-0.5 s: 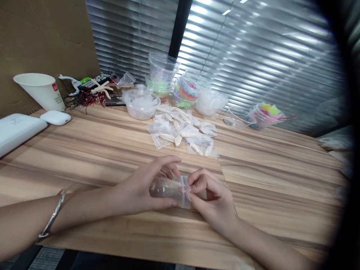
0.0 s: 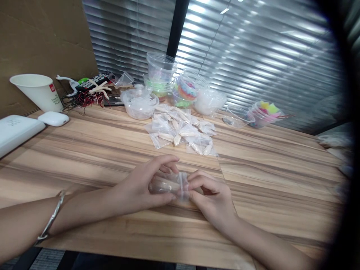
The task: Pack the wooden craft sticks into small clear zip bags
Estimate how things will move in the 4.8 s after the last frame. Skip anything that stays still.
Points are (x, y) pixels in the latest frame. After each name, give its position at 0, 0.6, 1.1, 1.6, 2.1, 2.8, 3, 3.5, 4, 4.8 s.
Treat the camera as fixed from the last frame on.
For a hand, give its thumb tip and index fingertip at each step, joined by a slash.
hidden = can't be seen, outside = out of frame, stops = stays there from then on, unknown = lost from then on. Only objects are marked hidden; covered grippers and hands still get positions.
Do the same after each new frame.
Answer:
small clear zip bag: (170, 186) (169, 181) (167, 177) (166, 200) (164, 197) (162, 200) (163, 200) (163, 201) (164, 200) (166, 194)
pale wooden craft stick: (166, 185) (166, 182) (165, 180) (163, 202) (162, 200) (161, 203) (162, 203) (163, 206) (162, 205) (165, 199)
left hand: (175, 196)/(178, 162) (174, 191)/(176, 162) (174, 185)/(177, 168) (174, 202)/(174, 182) (173, 195)/(177, 181) (172, 192)/(180, 177) (172, 193)/(181, 175) (173, 193)/(184, 175) (171, 192)/(182, 175) (173, 187)/(181, 171)
right hand: (183, 192)/(184, 193) (180, 188)/(181, 184) (180, 187)/(176, 182) (180, 186)/(178, 183) (179, 185)/(180, 180) (179, 184)/(180, 177) (179, 186)/(181, 178) (178, 185)/(180, 178) (178, 185)/(179, 175) (181, 182)/(184, 177)

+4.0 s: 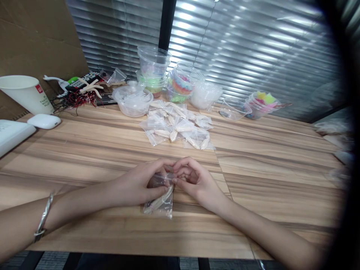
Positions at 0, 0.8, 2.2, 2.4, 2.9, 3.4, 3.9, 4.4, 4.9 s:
small clear zip bag: (160, 197) (162, 190) (164, 188) (164, 188) (164, 189) (165, 189) (166, 189) (168, 195) (169, 197)
pale wooden craft stick: (159, 201) (161, 195) (164, 192) (164, 192) (164, 193) (165, 193) (166, 194) (168, 198) (168, 202)
left hand: (166, 188)/(177, 171) (169, 183)/(176, 166) (164, 173)/(168, 164) (164, 174)/(168, 165) (165, 173)/(168, 165) (165, 173)/(167, 165) (166, 175)/(169, 164) (170, 181)/(169, 185) (171, 183)/(168, 187)
right hand: (173, 181)/(175, 171) (177, 178)/(179, 172) (179, 175)/(180, 164) (179, 175)/(181, 166) (180, 175)/(182, 168) (179, 175)/(181, 167) (177, 176)/(174, 178) (176, 180)/(175, 181) (174, 182)/(175, 184)

